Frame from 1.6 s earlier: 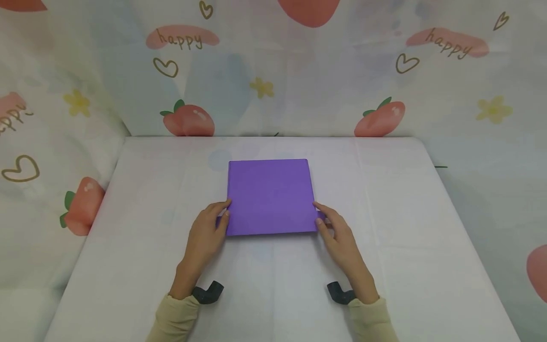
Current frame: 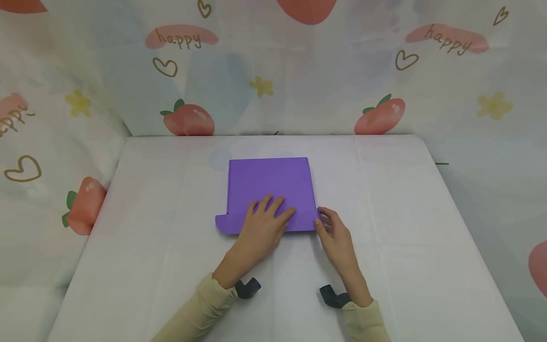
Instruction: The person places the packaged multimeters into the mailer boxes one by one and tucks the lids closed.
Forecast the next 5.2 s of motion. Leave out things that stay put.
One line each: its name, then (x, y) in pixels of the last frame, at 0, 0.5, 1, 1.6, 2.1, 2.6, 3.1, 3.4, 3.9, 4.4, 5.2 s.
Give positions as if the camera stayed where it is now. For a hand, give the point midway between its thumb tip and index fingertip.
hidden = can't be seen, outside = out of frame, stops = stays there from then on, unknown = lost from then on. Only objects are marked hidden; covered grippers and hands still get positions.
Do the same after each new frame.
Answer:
left hand: (301, 215) (303, 220) (294, 217) (295, 217) (298, 221) (297, 221) (272, 213) (238, 209) stops

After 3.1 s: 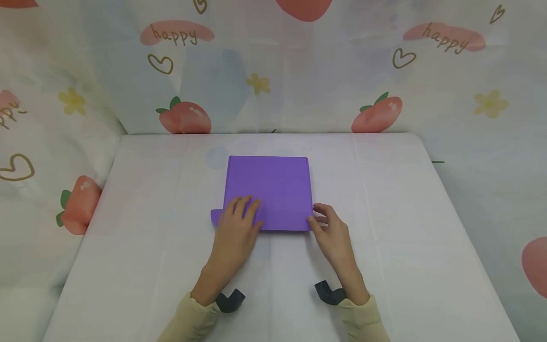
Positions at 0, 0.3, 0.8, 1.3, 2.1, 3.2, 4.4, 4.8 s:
left hand: (269, 212) (236, 208) (237, 208) stops

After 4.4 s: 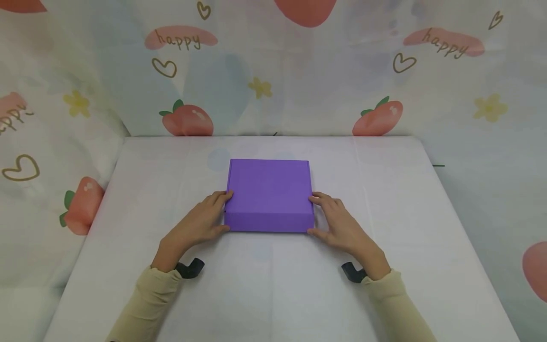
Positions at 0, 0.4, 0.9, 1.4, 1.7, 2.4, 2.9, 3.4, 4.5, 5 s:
left hand: (241, 210) (241, 210) (241, 210) (241, 209) (241, 209) (241, 208) (241, 208) (255, 208) (266, 206) (240, 198)
right hand: (319, 214) (319, 214) (318, 215) (317, 214) (317, 214) (316, 213) (316, 213) (312, 209) (287, 208) (291, 208)

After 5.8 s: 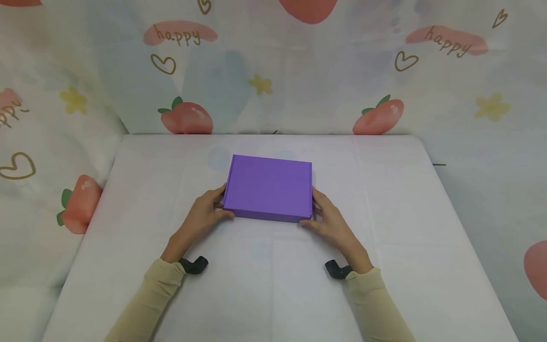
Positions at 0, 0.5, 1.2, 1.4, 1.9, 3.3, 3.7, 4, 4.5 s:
left hand: (241, 199) (241, 200) (241, 200) (241, 200) (238, 187) (248, 203) stops

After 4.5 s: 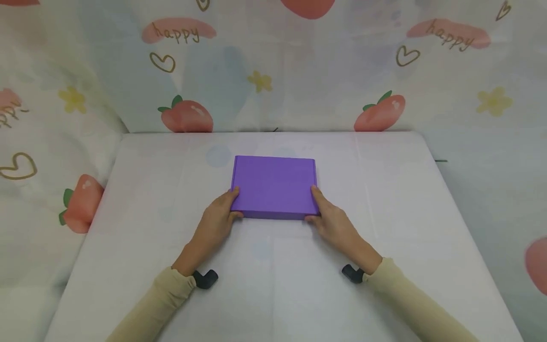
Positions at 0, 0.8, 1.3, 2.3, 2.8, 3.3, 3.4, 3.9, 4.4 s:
left hand: (251, 201) (270, 204) (273, 205) (281, 206) (280, 207) (277, 207) (278, 208) (253, 161) (251, 160)
right hand: (319, 202) (308, 207) (307, 206) (298, 208) (299, 208) (302, 207) (302, 208) (321, 171) (321, 164)

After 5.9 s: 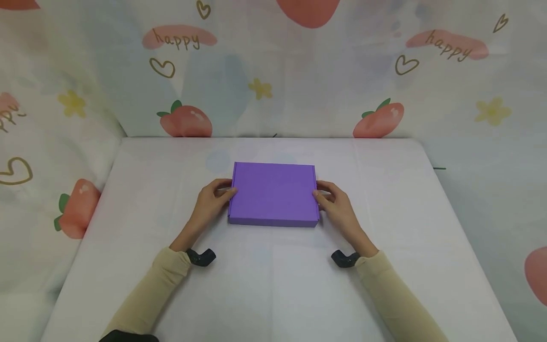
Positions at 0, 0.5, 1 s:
left hand: (245, 186) (247, 204) unknown
right hand: (324, 187) (323, 208) unknown

